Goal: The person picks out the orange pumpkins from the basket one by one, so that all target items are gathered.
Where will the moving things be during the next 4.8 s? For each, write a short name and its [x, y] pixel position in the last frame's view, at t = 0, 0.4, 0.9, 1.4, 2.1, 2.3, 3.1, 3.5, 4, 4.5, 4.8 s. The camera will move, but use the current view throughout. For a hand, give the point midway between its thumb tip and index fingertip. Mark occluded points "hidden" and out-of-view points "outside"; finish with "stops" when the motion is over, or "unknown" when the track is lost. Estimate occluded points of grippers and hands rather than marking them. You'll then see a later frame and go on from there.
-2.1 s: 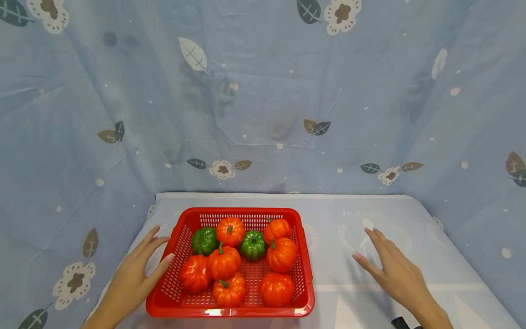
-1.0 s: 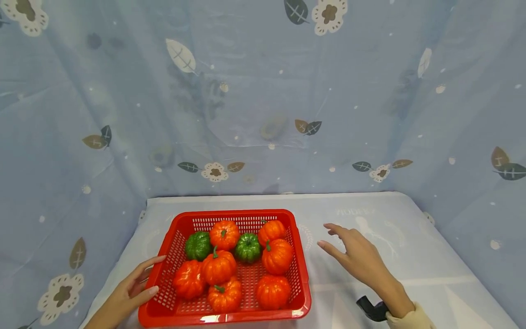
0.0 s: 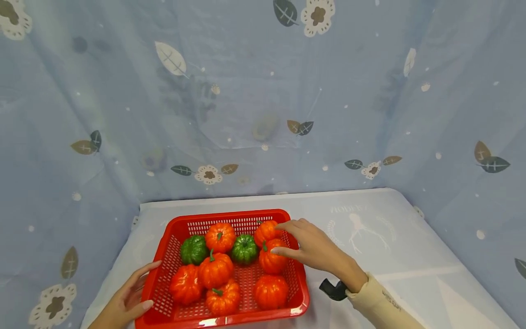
small orange pumpkin: [274, 257] [274, 257] [273, 257] [275, 249] [283, 236] [289, 233] [313, 217] [318, 215] stops
right hand: [272, 242] [265, 252] [266, 259] [268, 253] [279, 236] [285, 234] [310, 218] [316, 216] [321, 215] [322, 213] [324, 208]

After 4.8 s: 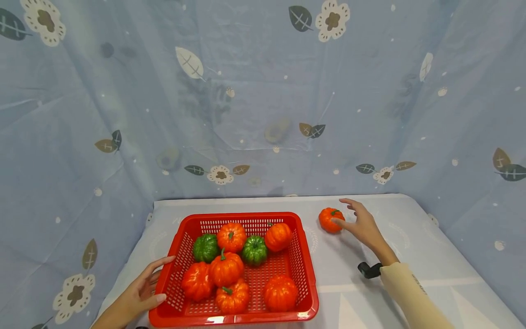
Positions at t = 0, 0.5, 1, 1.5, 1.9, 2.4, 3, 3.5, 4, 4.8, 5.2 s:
small orange pumpkin: [226, 269] [226, 269] [226, 269] [226, 269] [226, 269] [226, 269] [224, 272] [226, 268] [235, 251] [275, 229] [298, 218]
right hand: [335, 211] [311, 211] [286, 214] [256, 229] [232, 249] [222, 269] [218, 273] [218, 268] [230, 251] [273, 228] [297, 219]

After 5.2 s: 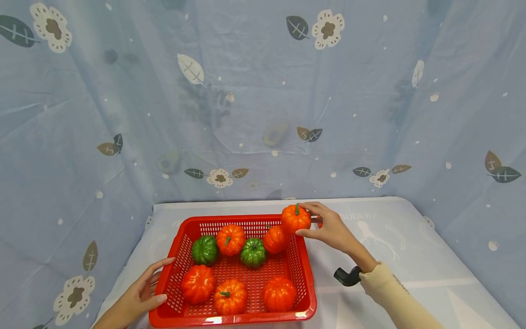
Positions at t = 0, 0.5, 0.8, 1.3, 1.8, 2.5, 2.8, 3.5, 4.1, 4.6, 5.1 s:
small orange pumpkin: [296, 219] [324, 217] [340, 217] [355, 219] stops
right hand: [295, 220] [323, 218] [339, 218] [356, 219] [357, 222] [356, 219] [350, 210] [290, 210] [242, 227] [222, 241] [223, 246]

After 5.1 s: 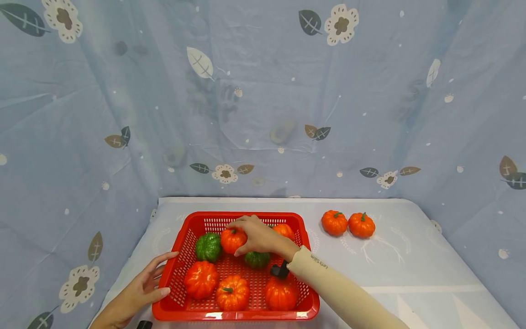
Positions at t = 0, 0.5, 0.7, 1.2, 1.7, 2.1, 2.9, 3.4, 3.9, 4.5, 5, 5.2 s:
small orange pumpkin: [233, 239] [232, 239] [235, 236] [250, 225] [283, 219] [310, 214] [356, 218] [380, 220] [390, 222] [389, 226] stops
right hand: [227, 242] [224, 240] [227, 237] [244, 224] [278, 218] [307, 215] [353, 218] [379, 218] [390, 220] [389, 224] [387, 218] [385, 211]

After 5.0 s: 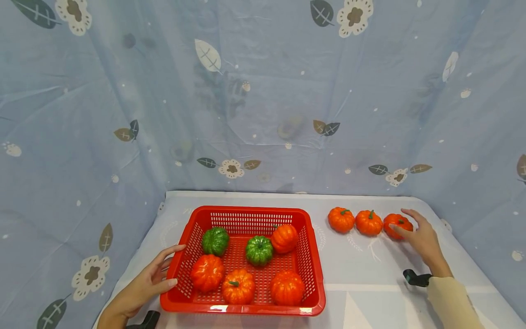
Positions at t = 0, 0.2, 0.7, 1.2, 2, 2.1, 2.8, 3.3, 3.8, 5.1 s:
small orange pumpkin: [239, 287] [239, 287] [239, 287] [239, 287] [239, 287] [239, 287] [239, 287] [237, 288] [235, 284] [282, 235]
right hand: [396, 217] [394, 210] [354, 206] [310, 213] [251, 245] [243, 252] [227, 280] [232, 294] [228, 288] [275, 234]

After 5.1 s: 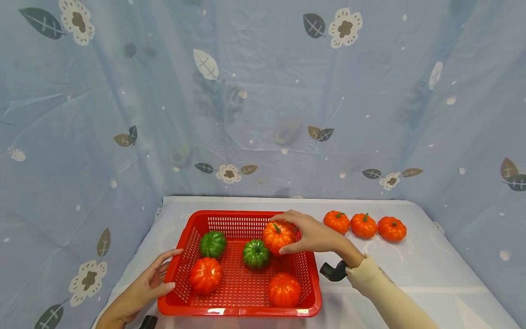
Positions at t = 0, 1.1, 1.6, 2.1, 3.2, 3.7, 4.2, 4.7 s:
small orange pumpkin: [279, 237] [333, 230] [344, 241] [346, 245] stops
right hand: [272, 236] [329, 229] [340, 240] [343, 243] [322, 221] [290, 224] [274, 230] [271, 242]

